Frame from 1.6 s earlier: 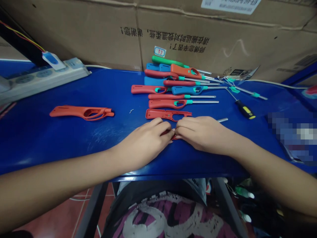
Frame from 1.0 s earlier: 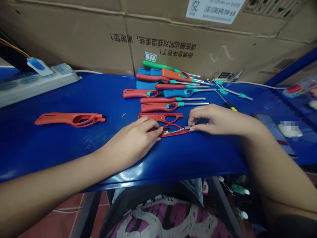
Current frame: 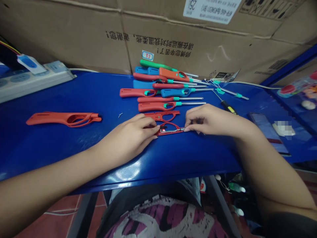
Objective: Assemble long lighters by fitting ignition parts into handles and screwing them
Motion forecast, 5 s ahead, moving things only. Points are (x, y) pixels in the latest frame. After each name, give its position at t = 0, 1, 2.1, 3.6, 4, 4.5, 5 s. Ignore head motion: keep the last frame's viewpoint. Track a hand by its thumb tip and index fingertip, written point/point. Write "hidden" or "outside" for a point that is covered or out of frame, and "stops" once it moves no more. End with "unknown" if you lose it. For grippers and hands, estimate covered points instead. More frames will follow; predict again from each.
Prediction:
left hand: (157, 136)/(162, 131) (157, 136)/(164, 132) (157, 137)/(165, 133) (150, 141)/(164, 134) (149, 142)/(163, 133) (156, 140)/(166, 132) (149, 139)/(168, 133)
right hand: (186, 130)/(189, 131) (171, 135)/(169, 133) (173, 127)/(174, 130) (176, 133)/(172, 134) (176, 142)/(173, 141) (227, 82)/(224, 76) (220, 95)/(220, 92)

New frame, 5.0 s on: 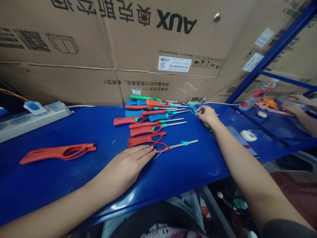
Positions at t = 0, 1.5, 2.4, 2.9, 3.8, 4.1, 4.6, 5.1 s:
red lighter handle with metal nozzle: (156, 150) (150, 152) (149, 154) (147, 154) (147, 155) (147, 155) (147, 154) (151, 154)
left hand: (141, 160)/(157, 153) (149, 156)/(151, 151) (148, 158)/(151, 151) (148, 158)/(150, 151) (148, 157)/(150, 151) (148, 158)/(150, 150) (147, 157)/(150, 151) (147, 161)/(153, 150)
right hand: (197, 114)/(196, 112) (163, 148)/(164, 151) (161, 150)/(162, 152) (159, 151)/(161, 155) (161, 150)/(159, 155) (161, 151)/(159, 155) (163, 151)/(160, 153) (162, 152)/(158, 152)

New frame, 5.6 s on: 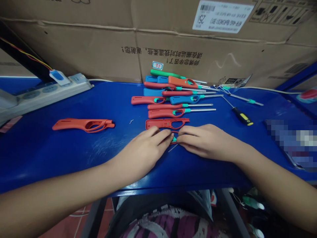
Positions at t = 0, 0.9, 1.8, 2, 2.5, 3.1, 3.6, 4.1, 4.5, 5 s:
clear gas tank with valve: hidden hidden hidden hidden hidden hidden hidden (209, 82) (170, 131) (167, 134)
left hand: (165, 148)/(174, 139) (166, 149)/(171, 144) (161, 152)/(170, 146) (160, 150)/(171, 143) (158, 149)/(170, 141) (158, 144)/(170, 135) (161, 146)/(172, 139) (171, 141)/(176, 122) (174, 136)/(177, 130) (174, 140)/(176, 133)
right hand: (184, 144)/(179, 143) (185, 142)/(185, 143) (189, 146)/(183, 144) (188, 146)/(184, 148) (188, 146)/(180, 144) (190, 128)/(184, 130) (223, 88)/(226, 82) (204, 86)/(202, 89) (171, 141)/(169, 139) (176, 131)/(174, 130)

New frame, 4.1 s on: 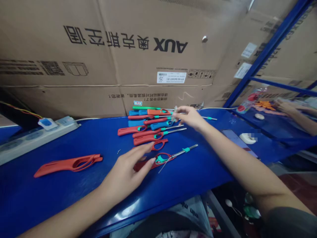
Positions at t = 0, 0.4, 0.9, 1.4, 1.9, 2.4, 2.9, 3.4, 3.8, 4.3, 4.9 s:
clear gas tank with valve: (175, 112) (152, 153) (150, 156) (148, 156) (146, 152) (148, 156) (148, 159) stops
left hand: (153, 161)/(155, 145) (155, 156)/(158, 151) (156, 160)/(157, 154) (156, 159)/(153, 156) (155, 152)/(150, 154) (157, 158)/(152, 156) (157, 160)/(155, 158) stops
right hand: (173, 115)/(172, 116) (154, 161)/(152, 160) (156, 152)/(155, 151) (159, 147)/(158, 150) (164, 165)/(162, 168) (160, 158)/(161, 155) (160, 158)/(161, 158) stops

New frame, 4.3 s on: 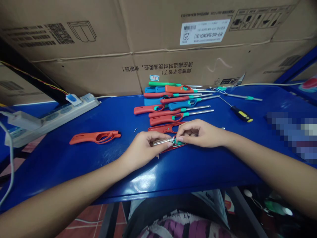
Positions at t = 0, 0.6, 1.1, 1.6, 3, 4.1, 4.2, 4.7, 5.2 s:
left hand: (173, 144)/(173, 141) (173, 145)/(174, 142) (174, 144)/(174, 142) (173, 144)/(174, 141) (175, 145)/(176, 143) (166, 150)/(167, 147) (166, 150)/(166, 147) (169, 149)/(171, 145) (167, 149)/(170, 148)
right hand: (178, 142)/(179, 143) (177, 140)/(177, 142) (176, 142)/(177, 144) (176, 137)/(180, 137) (176, 139)/(179, 140) (178, 138)/(176, 139) (180, 141)/(173, 141) (182, 145)/(173, 145) (182, 147)/(176, 147)

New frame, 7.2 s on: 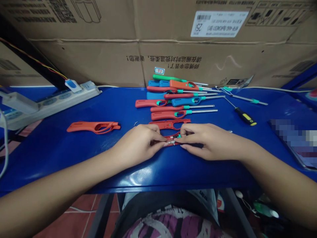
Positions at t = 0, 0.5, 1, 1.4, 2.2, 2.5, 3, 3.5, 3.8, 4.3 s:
red lighter handle with metal nozzle: (171, 141) (171, 141) (173, 139) (174, 139) (175, 140) (174, 140) (171, 138) (172, 132) (171, 130) (171, 130)
red handle cover half: (169, 124) (169, 124) (170, 125) (172, 118) (174, 136) (173, 137) (171, 135) (172, 130) (170, 127) (171, 127)
left hand: (166, 144)/(170, 144) (168, 144)/(170, 143) (168, 142)/(170, 141) (164, 129)/(168, 116) (164, 144)/(167, 136) (166, 144)/(168, 136) (164, 142)/(166, 134) (166, 136)/(166, 135) (168, 132)/(162, 135) (169, 136)/(167, 129)
right hand: (185, 147)/(176, 146) (185, 148)/(177, 147) (190, 129)/(184, 128) (189, 116)/(191, 118) (187, 144)/(181, 133) (186, 147)/(179, 133) (185, 139)/(178, 131) (183, 134)/(184, 133) (184, 130)/(187, 127) (181, 128)/(186, 129)

